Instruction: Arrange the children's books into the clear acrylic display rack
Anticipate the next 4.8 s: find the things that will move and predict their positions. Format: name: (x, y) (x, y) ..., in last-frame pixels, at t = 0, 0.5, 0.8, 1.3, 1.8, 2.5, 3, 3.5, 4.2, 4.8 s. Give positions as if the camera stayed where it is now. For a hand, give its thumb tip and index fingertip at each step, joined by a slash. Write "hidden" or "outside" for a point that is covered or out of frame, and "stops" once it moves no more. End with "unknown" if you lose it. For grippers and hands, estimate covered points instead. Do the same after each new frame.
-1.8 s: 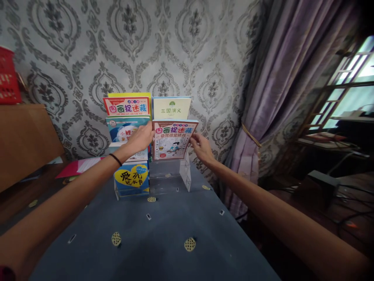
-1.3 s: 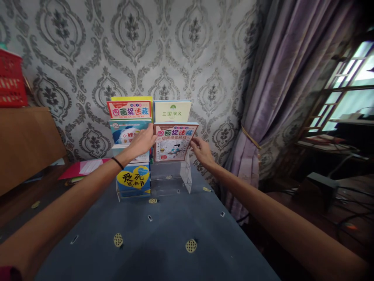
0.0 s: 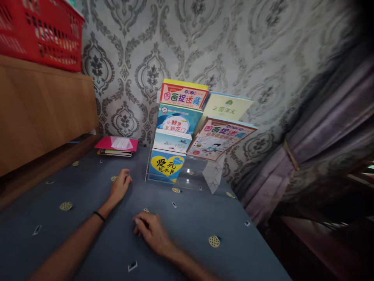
pink picture puzzle book: (117, 144) (117, 144) (117, 143) (117, 144) (117, 143) (111, 150) (107, 186) (130, 235) stops
left hand: (129, 176)/(130, 172) (128, 157)/(130, 151) (131, 153)/(132, 149) (130, 152)/(129, 148) (129, 151)/(127, 149) (121, 159)/(123, 159) (123, 198)/(126, 196) (158, 275)/(162, 262) (122, 208)/(126, 197) (118, 206)/(122, 195)
right hand: (134, 218)/(133, 229) (116, 221)/(117, 231) (117, 222)/(120, 231) (118, 222)/(120, 231) (120, 222)/(120, 230) (119, 221)/(118, 230) (125, 216)/(120, 223) (128, 217)/(122, 225) (133, 211)/(129, 202) (146, 227)/(149, 206)

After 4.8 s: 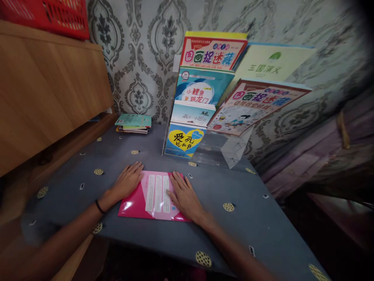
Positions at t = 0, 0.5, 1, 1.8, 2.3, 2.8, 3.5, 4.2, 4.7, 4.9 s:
teal paperback book: (134, 121) (134, 121) (134, 120) (127, 109) (118, 111) (109, 112) (107, 116) (136, 144) stops
left hand: (141, 174)/(143, 166) (145, 154)/(146, 150) (151, 129)/(148, 126) (127, 105)/(127, 109) unknown
right hand: (167, 191)/(168, 176) (161, 198)/(157, 187) (152, 197)/(150, 184) (153, 194)/(149, 182) (153, 194)/(150, 183) (154, 193)/(149, 183) (155, 194)/(149, 183) (153, 194)/(149, 183) (152, 195)/(150, 182) (152, 195)/(152, 177)

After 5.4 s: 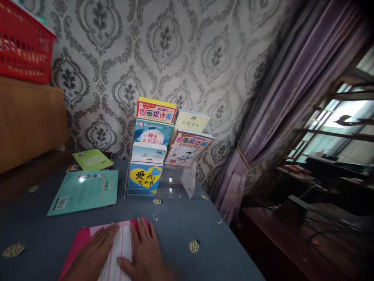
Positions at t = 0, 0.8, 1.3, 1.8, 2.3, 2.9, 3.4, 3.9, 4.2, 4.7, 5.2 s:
pink picture puzzle book: (111, 254) (106, 262) (106, 262) (109, 262) (107, 262) (108, 261) (105, 262) (112, 260) (112, 258) (112, 258) (114, 255)
left hand: (104, 245)/(118, 229) (94, 246)/(96, 227) (71, 237)/(80, 216) (73, 232)/(79, 216) (71, 228)/(75, 218) (76, 241)/(77, 224) (79, 242)/(79, 228) (101, 246)/(105, 236) (140, 270)/(148, 260) outside (145, 272)/(151, 259)
right hand: (116, 262)/(129, 225) (116, 258)/(130, 224) (103, 258)/(111, 231) (64, 270)/(68, 249) (62, 270)/(67, 242) (68, 269)/(80, 234) (112, 254)/(119, 226) (137, 228)/(130, 220) (144, 217)/(136, 211) (142, 218)/(134, 215) (143, 218)/(134, 215)

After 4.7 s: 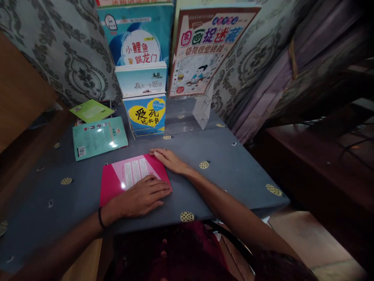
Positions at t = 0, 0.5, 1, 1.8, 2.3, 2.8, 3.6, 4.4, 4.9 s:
left hand: (164, 202)/(173, 192) (162, 185)/(168, 177) (160, 173)/(165, 168) (154, 163)/(159, 156) (136, 168)/(142, 161) (103, 192)/(111, 184) (105, 230)/(114, 216) (129, 217)/(122, 204) (123, 205)/(124, 197)
right hand: (153, 153)/(147, 152) (153, 152)/(147, 152) (160, 155)/(161, 165) (156, 167)/(152, 169) (156, 167)/(151, 159) (151, 171)/(146, 165) (98, 220)/(91, 208) (109, 184)/(103, 178) (108, 184)/(101, 180)

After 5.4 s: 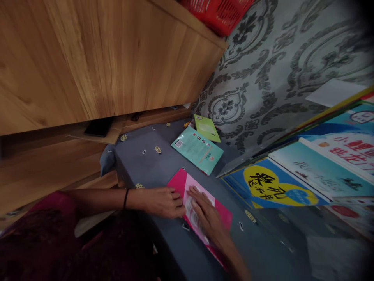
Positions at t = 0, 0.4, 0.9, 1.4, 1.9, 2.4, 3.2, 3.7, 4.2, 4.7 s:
pink picture puzzle book: (199, 212) (203, 206) (218, 214) (221, 211) (202, 223) (203, 222) (201, 221) (199, 220) stops
left hand: (179, 210)/(178, 209) (186, 205)/(181, 202) (201, 194)/(189, 198) (198, 188)/(190, 197) (187, 196)/(189, 194) (189, 199)/(195, 193) (188, 199)/(192, 193) (187, 199)/(190, 193) (200, 199)/(203, 198) (217, 191)/(215, 188)
right hand: (191, 204)/(185, 192) (239, 243)/(214, 229) (226, 233)/(226, 227) (243, 229)/(229, 217) (227, 223)/(226, 224) (188, 190)/(186, 177) (195, 187)/(198, 179) (216, 207)/(219, 196) (219, 209)/(223, 198) (221, 211)/(222, 199)

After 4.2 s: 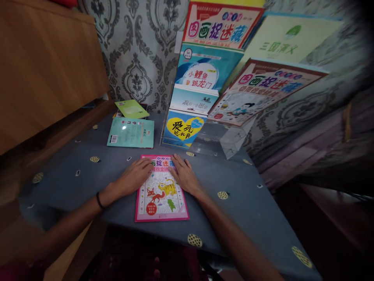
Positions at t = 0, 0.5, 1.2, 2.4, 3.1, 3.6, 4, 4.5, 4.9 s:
pink picture puzzle book: (161, 187) (161, 189) (161, 189) (161, 187) (156, 179) (156, 180) (159, 186) (156, 183) (155, 181)
left hand: (151, 173)/(155, 170) (162, 156)/(161, 155) (161, 155)/(161, 155) (176, 222)/(187, 215) (174, 177)/(173, 168) (161, 163)/(164, 155) (157, 169)/(155, 159) (158, 198)/(164, 197) (156, 216)/(168, 212)
right hand: (169, 168)/(170, 157) (170, 168)/(168, 159) (165, 172)/(159, 164) (174, 162)/(165, 158) (195, 151)/(181, 153) (185, 157)/(173, 160) (182, 162)/(172, 165) (161, 240)/(155, 232) (176, 250)/(166, 219)

